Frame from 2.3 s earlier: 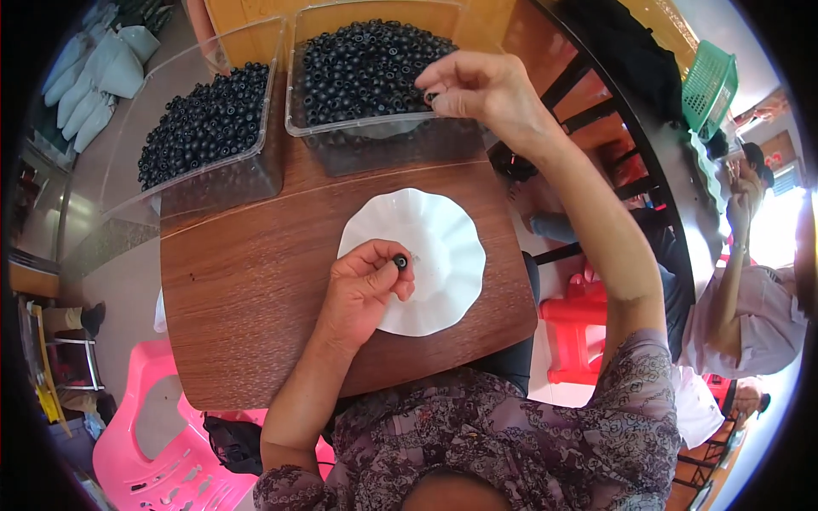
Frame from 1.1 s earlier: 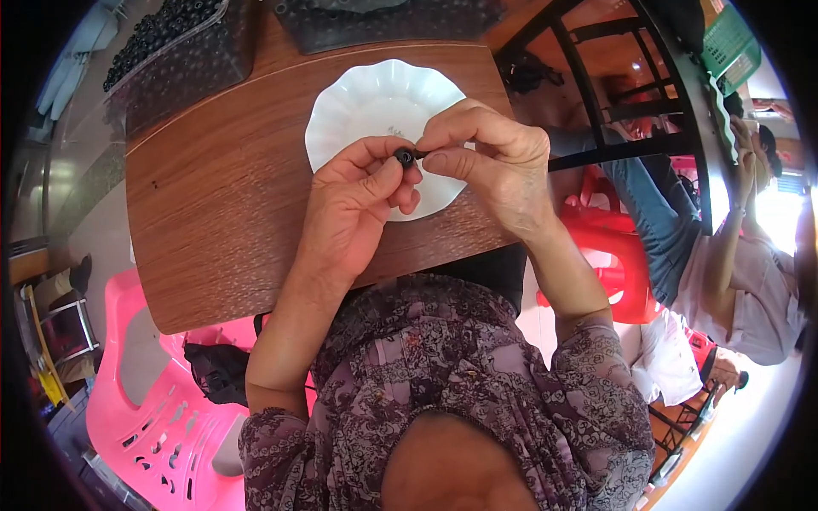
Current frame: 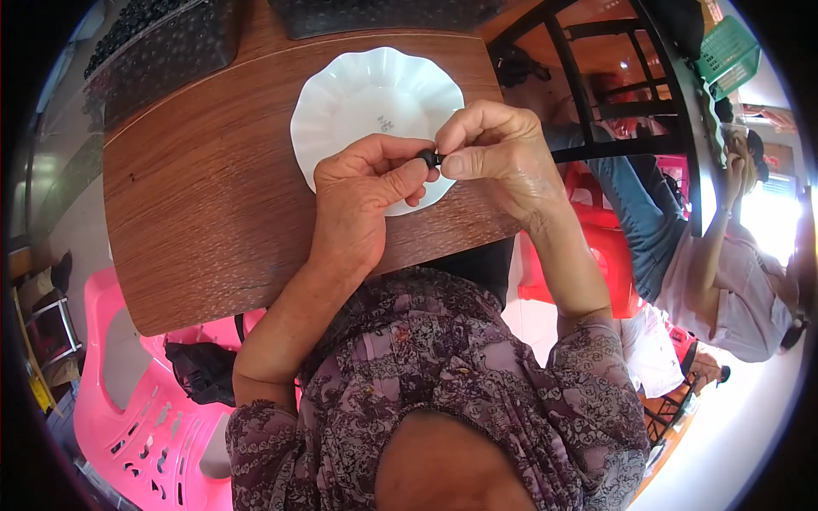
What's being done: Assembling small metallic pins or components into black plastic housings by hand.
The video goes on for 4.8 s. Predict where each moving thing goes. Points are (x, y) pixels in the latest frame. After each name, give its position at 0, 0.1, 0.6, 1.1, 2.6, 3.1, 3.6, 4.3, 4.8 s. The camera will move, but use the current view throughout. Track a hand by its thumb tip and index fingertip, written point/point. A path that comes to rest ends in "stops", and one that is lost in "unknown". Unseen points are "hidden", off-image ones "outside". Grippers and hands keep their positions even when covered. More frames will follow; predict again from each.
small metal spring: (387, 126) (387, 126) (387, 126) (387, 126) hidden hidden hidden hidden (420, 95)
right hand: (446, 163)/(448, 142) (446, 165)/(444, 137) (440, 170)/(416, 131) (446, 180)/(428, 160) (403, 124)/(395, 108) (392, 127)/(394, 120) (402, 124)/(408, 115) (410, 120)/(412, 114) (428, 109)/(431, 91)

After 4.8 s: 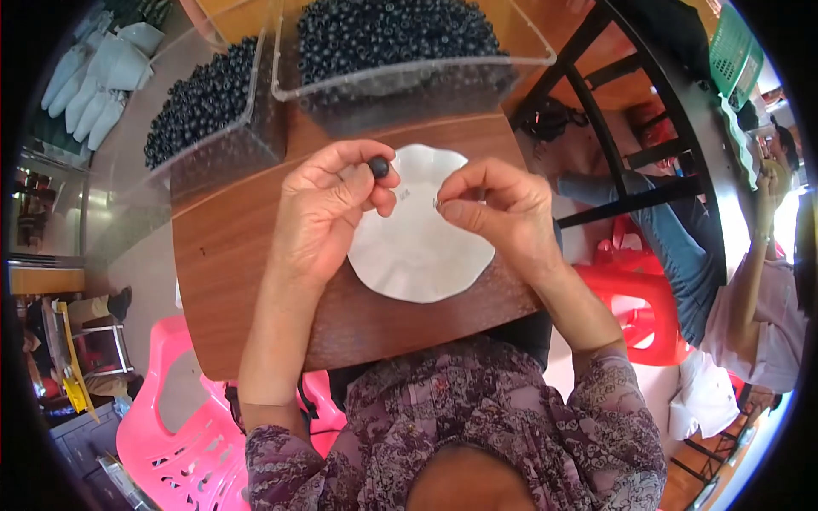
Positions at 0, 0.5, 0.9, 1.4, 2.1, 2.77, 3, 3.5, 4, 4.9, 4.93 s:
small metal spring: (436, 203) (429, 226) (421, 238) (412, 246) hidden hidden hidden hidden hidden hidden hidden
black plastic housing: (378, 166) (394, 226) (398, 231) (405, 241) (406, 240) (410, 230) (411, 232) (403, 230) stops
left hand: (368, 166)/(385, 150) (379, 222)/(399, 209) (389, 231)/(403, 217) (396, 243)/(408, 230) (402, 244)/(408, 230) (403, 233)/(415, 225) (402, 234)/(416, 227) (395, 233)/(408, 226) stops
right hand: (445, 213)/(446, 197) (439, 230)/(441, 216) (433, 240)/(435, 226) (428, 251)/(428, 236) (420, 248)/(422, 233) (423, 183)/(429, 173) (426, 19)/(420, 13) (388, 19)/(391, 17) (389, 21)/(390, 18) (417, 37)/(418, 31) (419, 40)/(419, 34)

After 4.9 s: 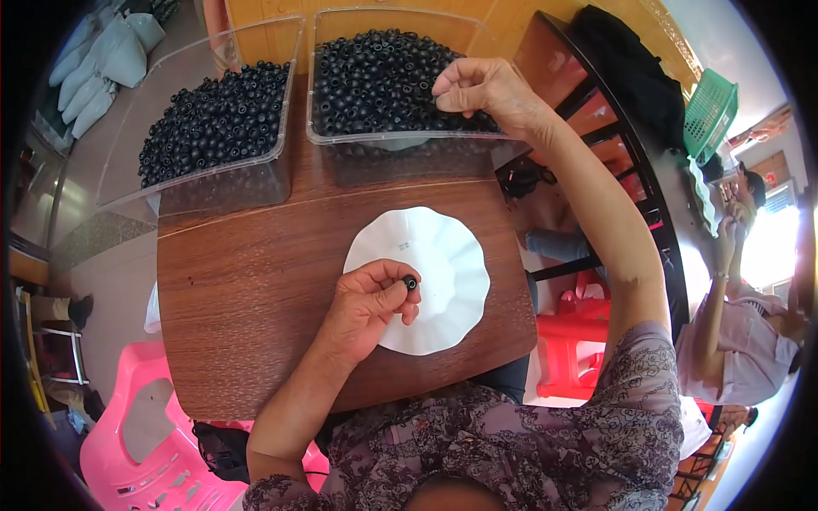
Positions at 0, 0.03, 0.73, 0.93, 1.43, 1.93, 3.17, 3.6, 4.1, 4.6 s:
black plastic housing: (409, 282) (410, 282) (379, 253) (383, 259) (411, 274) (425, 283) (448, 302) (459, 312) (457, 329) (460, 325)
small black plunger pin: hidden hidden hidden (433, 259) (438, 280) (438, 286) (457, 303) (466, 313) hidden hidden
left hand: (406, 284)/(415, 279) (405, 284)/(414, 279) (371, 257)/(385, 250) (374, 260)/(388, 253) (403, 276)/(415, 266) (417, 285)/(427, 273) (446, 305)/(447, 293) (454, 313)/(458, 304) (450, 329)/(454, 319) (449, 327)/(453, 311)
right hand: (442, 99)/(441, 93) (444, 102)/(443, 96) (431, 259)/(423, 253) (437, 262)/(429, 256) (444, 286)/(443, 272) (445, 291)/(445, 278) (462, 307)/(457, 286) (468, 320)/(449, 304) (460, 338)/(447, 319) (470, 330)/(457, 313)

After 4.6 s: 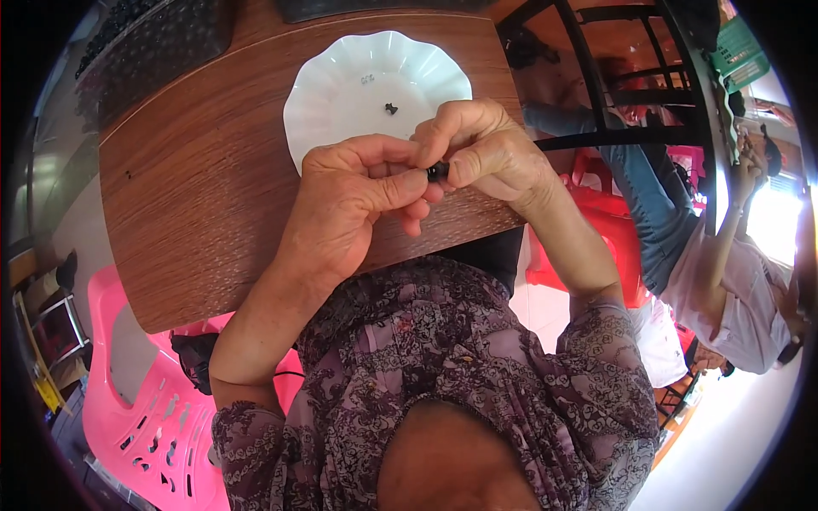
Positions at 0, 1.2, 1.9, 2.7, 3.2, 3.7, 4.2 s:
small metal spring: (367, 78) hidden hidden (407, 64) (393, 105) hidden hidden
black plastic housing: hidden hidden hidden (342, 56) (370, 113) (382, 134) (370, 148)
right hand: (451, 179)/(433, 156) (383, 87)/(372, 83) (424, 78)/(428, 65) (418, 80)/(412, 59) (407, 123)/(408, 99) (399, 141)/(407, 127) (410, 140)/(412, 132)

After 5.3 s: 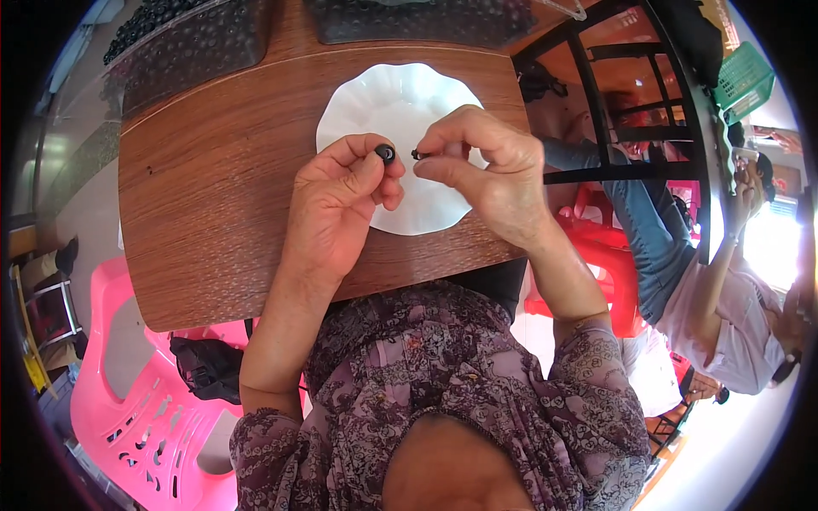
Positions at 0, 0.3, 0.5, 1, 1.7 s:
small black plunger pin: (417, 155) (422, 164) (422, 168) (447, 169) hidden
black plastic housing: (385, 153) (402, 162) (413, 166) (437, 167) (455, 181)
left hand: (373, 155)/(387, 148) (388, 161)/(403, 152) (398, 165)/(412, 156) (427, 164)/(437, 158) (443, 179)/(451, 173)
right hand: (427, 170)/(430, 152) (433, 173)/(433, 156) (432, 176)/(431, 159) (456, 167)/(454, 153) (464, 184)/(446, 170)

